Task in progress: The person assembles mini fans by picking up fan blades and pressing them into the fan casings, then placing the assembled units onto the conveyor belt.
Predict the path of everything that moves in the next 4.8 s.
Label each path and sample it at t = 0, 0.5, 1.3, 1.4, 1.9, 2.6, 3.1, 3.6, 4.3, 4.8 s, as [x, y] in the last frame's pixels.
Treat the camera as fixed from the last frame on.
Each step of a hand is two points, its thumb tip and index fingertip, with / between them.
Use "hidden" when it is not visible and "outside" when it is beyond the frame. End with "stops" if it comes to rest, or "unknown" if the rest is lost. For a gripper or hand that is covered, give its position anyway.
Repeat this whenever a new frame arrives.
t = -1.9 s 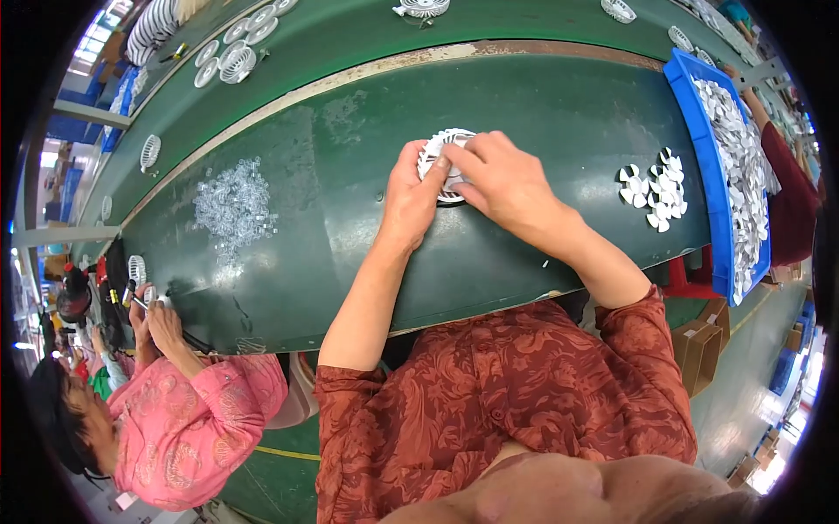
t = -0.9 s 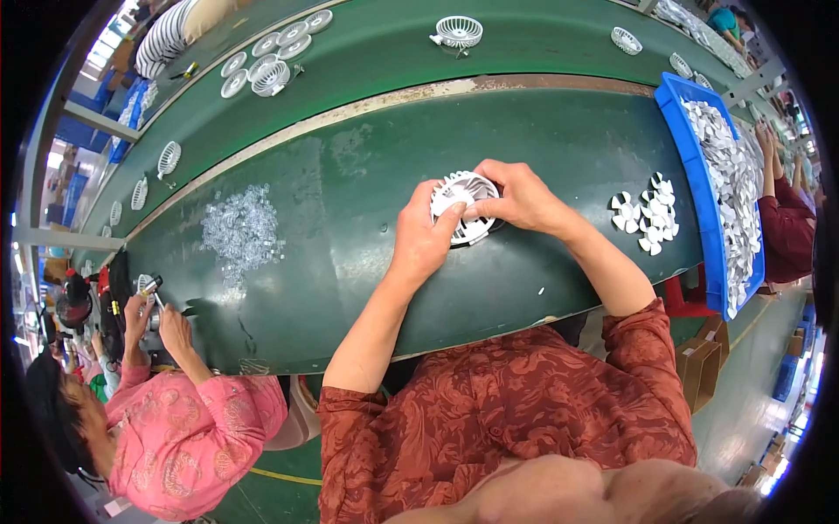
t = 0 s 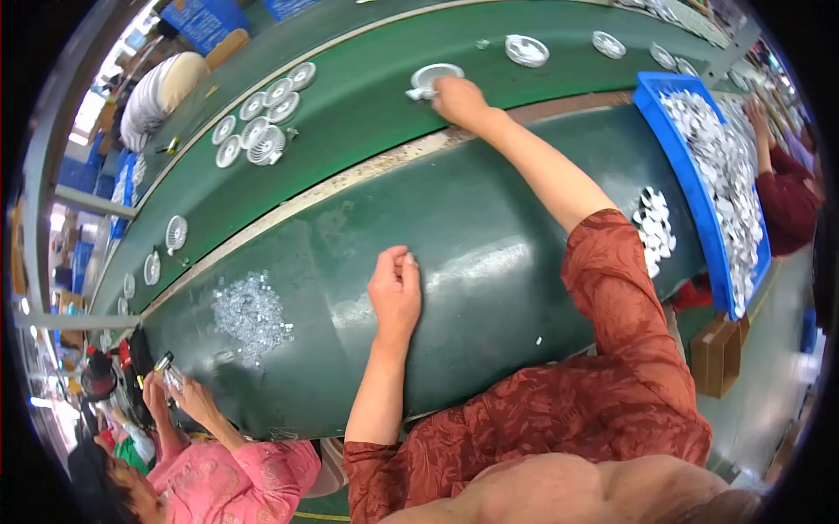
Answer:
white fan casing: [437, 80] [422, 262] [428, 284] [426, 285] [432, 290] [430, 281] [434, 273] [440, 212] [513, 53] [513, 53]
white fan blade: [614, 237] [614, 237] [614, 237] [614, 237] [498, 239] [435, 260] [434, 264] [440, 208] [514, 52] [514, 52]
white fan blade: hidden hidden hidden hidden hidden hidden hidden hidden [615, 180] [496, 191]
left hand: [408, 259]/[403, 252] [393, 257]/[399, 242] [415, 263]/[415, 250] [414, 264]/[414, 251] [414, 257]/[427, 252] [433, 263]/[428, 252] [432, 269]/[426, 254] [421, 259]/[406, 244] [404, 263]/[400, 251] [354, 223]/[339, 203]
right hand: [434, 102]/[435, 99] [539, 246]/[536, 224] [539, 242]/[534, 230] [541, 244]/[538, 230] [498, 253]/[500, 231] [462, 265]/[455, 246] [456, 272]/[455, 237] [453, 220]/[456, 215] [607, 197]/[615, 177] [506, 214]/[498, 194]

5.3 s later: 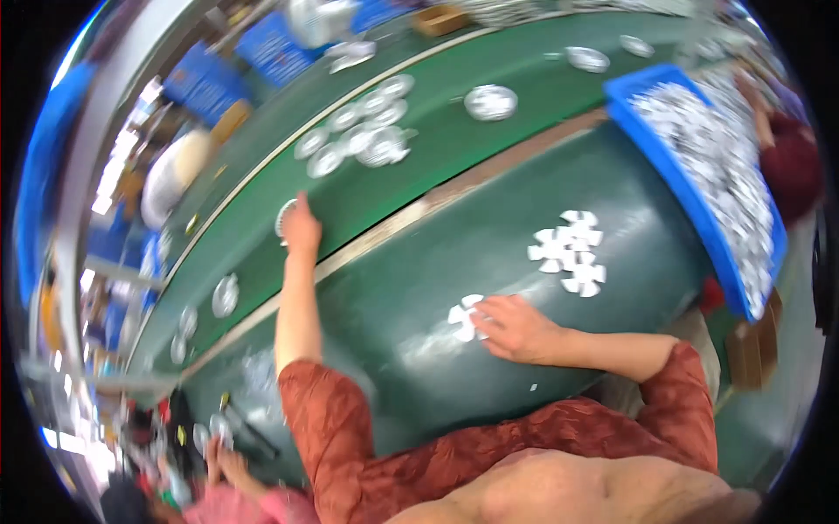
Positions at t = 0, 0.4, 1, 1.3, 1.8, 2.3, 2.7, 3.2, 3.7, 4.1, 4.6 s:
white fan casing: [381, 145] [385, 152] [386, 321] [412, 307] [420, 323] [421, 340] [426, 355] [431, 360] [391, 205] [447, 103] [447, 103]
white fan casing: [290, 220] [353, 173] [343, 335] [351, 333] [351, 333] [351, 333] [351, 333] [351, 333] [351, 333] [375, 327] [390, 333]
white fan blade: [469, 317] [479, 318] [481, 327] [457, 363] [464, 361] [462, 362] [407, 394] [412, 383] [387, 219] [401, 146] [401, 146]
white fan blade: [549, 249] [549, 249] [549, 249] [549, 249] [549, 249] [549, 249] [549, 249] [549, 249] [549, 249] [549, 249] [523, 256]
left hand: [302, 219]/[299, 195] [365, 171]/[369, 165] [361, 344]/[361, 325] [398, 291]/[398, 282] [401, 310]/[415, 306] [414, 323]/[424, 316] [426, 330]/[434, 318] [436, 334]/[430, 321] [387, 328]/[369, 318] [365, 329]/[350, 320] [383, 326]/[391, 316]
right hand: [491, 343]/[476, 320] [478, 347]/[465, 324] [476, 339]/[465, 318] [489, 333]/[475, 311] [499, 316]/[483, 305] [494, 323]/[489, 304] [444, 344]/[437, 329] [448, 340]/[446, 311] [409, 176]/[419, 150] [529, 196]/[529, 181] [531, 253]/[524, 239]

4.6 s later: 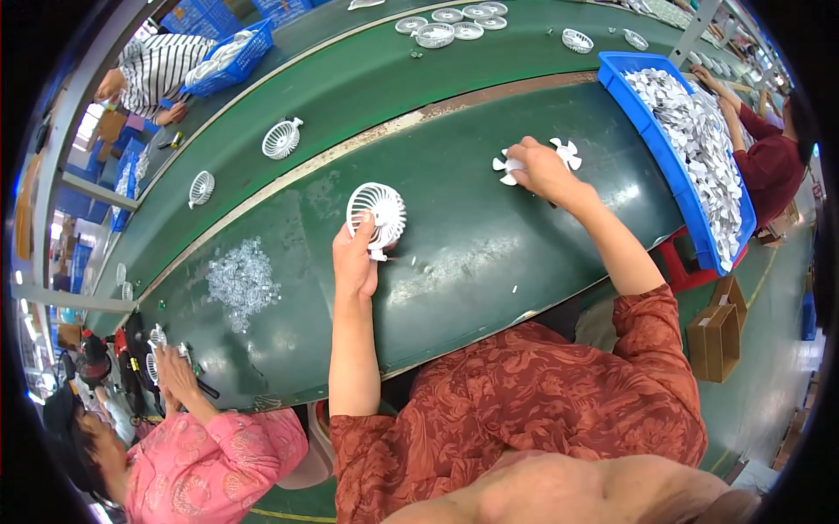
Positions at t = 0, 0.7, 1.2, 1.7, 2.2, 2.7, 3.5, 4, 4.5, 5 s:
white fan casing: [375, 215] [390, 224] [396, 225] [547, 45] stops
white fan casing: [281, 139] [281, 139] [281, 139] [281, 139] [281, 139] [281, 139] [281, 139] [281, 139] [435, 95] [414, 225]
white fan casing: [201, 187] [201, 187] [201, 187] [201, 187] [201, 187] [201, 187] [298, 155] [326, 172] stops
white fan blade: [511, 165] [389, 226] [392, 222] [547, 43] stops
white fan blade: [565, 155] [565, 155] [565, 155] [565, 155] [556, 151] [487, 197] [468, 209] [471, 207] [483, 202] [489, 193]
left hand: [366, 215]/[374, 211] [377, 211]/[395, 208] [404, 223]/[392, 214] [371, 216]/[368, 209] [388, 221]/[385, 213] [355, 184]/[339, 163] [297, 173]/[298, 165] [349, 144]/[345, 130] [412, 135]/[416, 127] [376, 246]/[376, 233]
right hand: [517, 174]/[511, 160] [416, 236]/[411, 215] [414, 231]/[422, 213] [443, 118]/[443, 118] [558, 157]/[553, 141] [497, 178]/[486, 171] [485, 198]/[477, 192] [477, 196]/[471, 190] [474, 204]/[468, 198] [491, 184]/[489, 169]

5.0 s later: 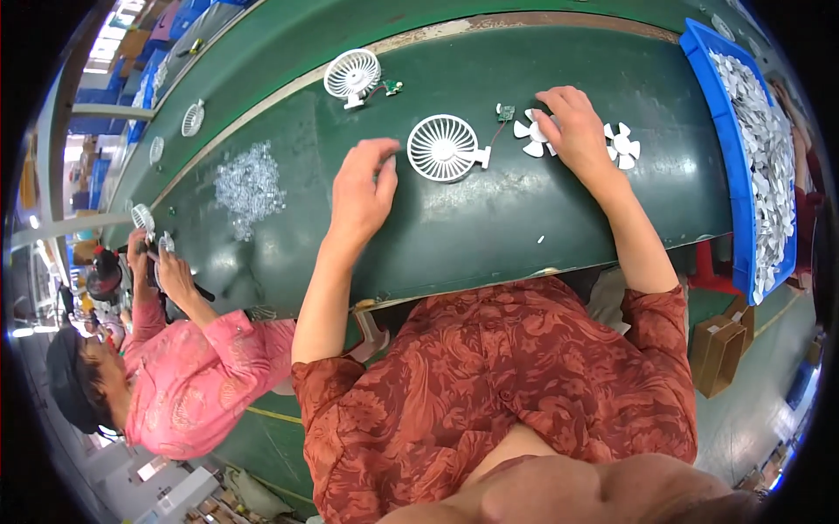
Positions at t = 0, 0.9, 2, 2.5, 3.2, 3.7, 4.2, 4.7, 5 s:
white fan casing: [443, 147] [438, 162] [432, 38] outside outside outside outside outside outside
white fan casing: [353, 73] [353, 73] [353, 73] [357, 75] [435, 142] [428, 138] [435, 141] stops
white fan blade: [537, 132] [433, 219] [423, 38] outside outside outside outside outside outside
white fan blade: [620, 145] [620, 145] hidden [618, 145] [533, 131] [495, 149] stops
left hand: [396, 164]/[398, 149] [418, 131]/[444, 135] [425, 143]/[404, 120] [340, 73]/[333, 84] [416, 128]/[429, 127] [421, 135]/[428, 129] [427, 140]/[433, 131] stops
right hand: [540, 117]/[542, 101] [484, 187]/[486, 158] [470, 49]/[479, 46] [616, 137]/[619, 118] [530, 141]/[528, 107] outside [505, 5]/[511, 3] outside [502, 1]/outside

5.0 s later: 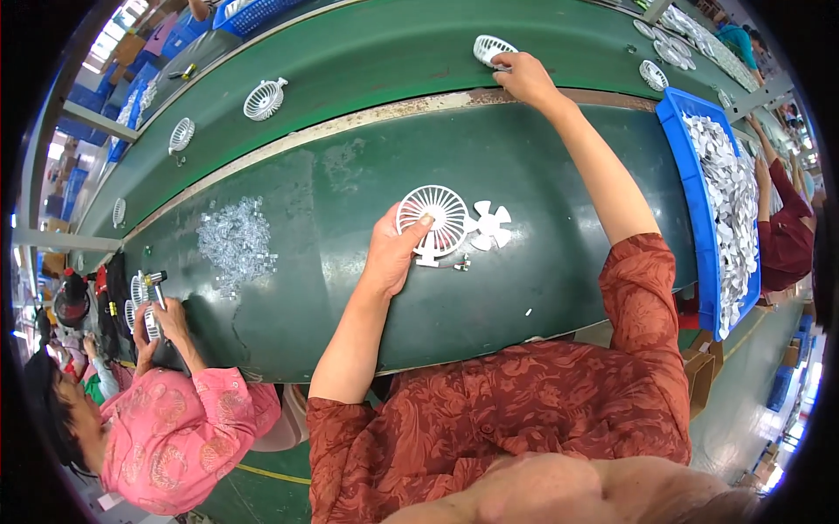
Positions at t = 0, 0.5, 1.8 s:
white fan casing: [496, 52] [532, 40] [553, 56]
white fan blade: [496, 50] [532, 37] [552, 54]
left hand: [430, 216]/[429, 204] [433, 217]/[432, 206] [412, 195]/[428, 196]
right hand: [501, 73]/[494, 61] [534, 63]/[528, 58] [491, 228]/[498, 205]

